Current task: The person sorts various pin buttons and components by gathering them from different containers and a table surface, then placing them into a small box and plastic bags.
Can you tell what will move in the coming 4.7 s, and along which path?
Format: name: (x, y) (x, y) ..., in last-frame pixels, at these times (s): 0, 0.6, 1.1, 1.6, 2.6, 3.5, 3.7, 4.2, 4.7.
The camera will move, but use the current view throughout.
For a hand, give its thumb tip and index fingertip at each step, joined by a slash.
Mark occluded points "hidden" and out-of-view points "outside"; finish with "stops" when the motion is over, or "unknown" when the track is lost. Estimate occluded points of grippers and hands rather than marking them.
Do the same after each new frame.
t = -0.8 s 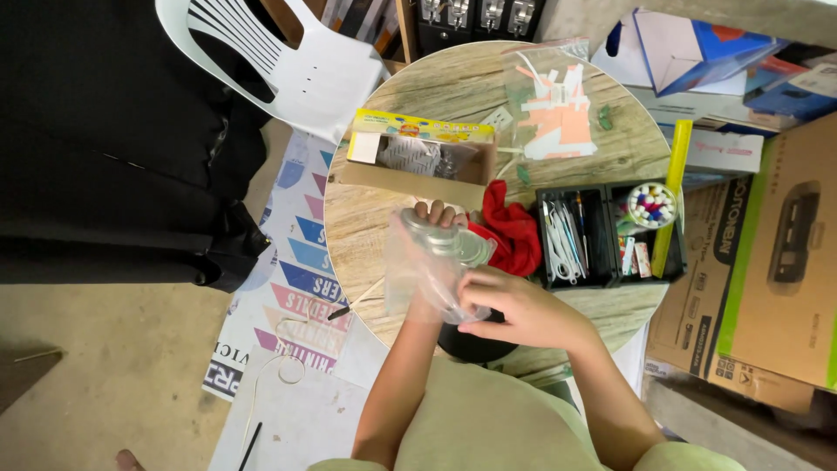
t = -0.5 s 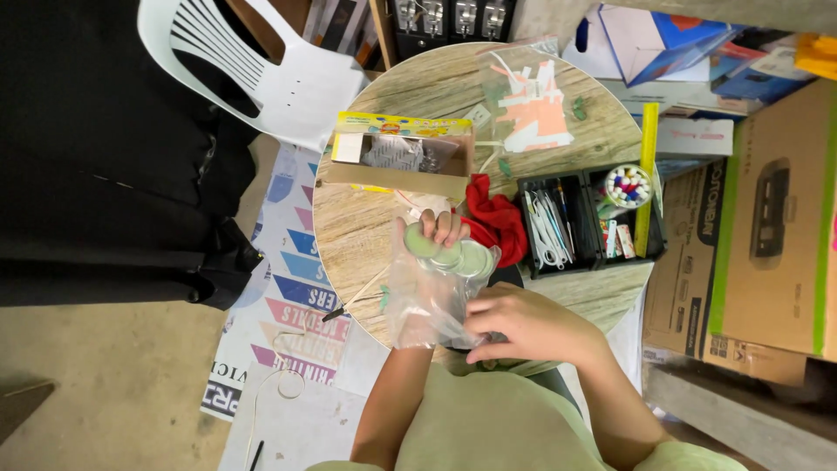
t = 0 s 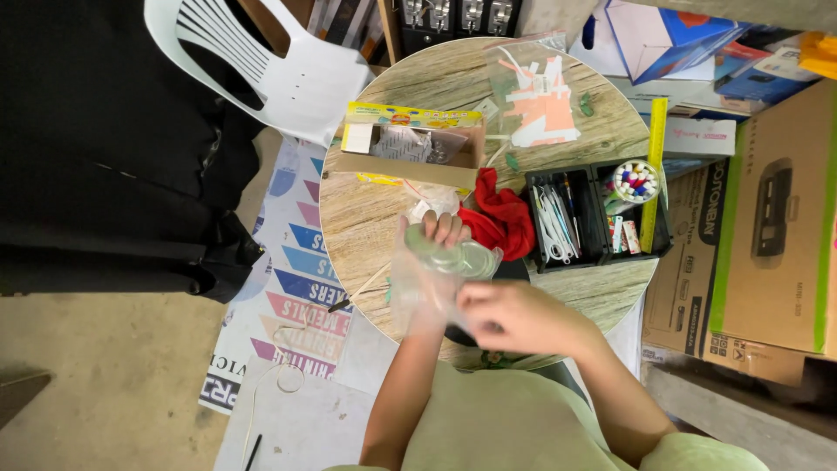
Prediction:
clear plastic bag of round metal button parts: (442, 271) (479, 225) (466, 226) (467, 220) (444, 237) (416, 202) (422, 200) (458, 196) (465, 192)
small yellow cardboard box: (411, 148) (411, 148) (411, 148) (411, 148) (411, 148) (406, 187) (405, 186) (410, 190) (424, 184)
left hand: (406, 214)/(427, 233) (429, 227)/(426, 228) (427, 230)/(419, 228) (432, 234)/(419, 218) (431, 231)/(436, 222) (413, 216)/(406, 217) (420, 223)/(413, 217) (408, 217)/(401, 205) (401, 214)/(396, 198)
right hand: (480, 343)/(489, 335) (539, 199)/(544, 181) (527, 209)/(504, 213) (512, 213)/(509, 209) (458, 273)/(455, 209) (440, 207)/(423, 182) (434, 187)/(419, 167) (412, 193)/(415, 181) (419, 210)/(417, 194)

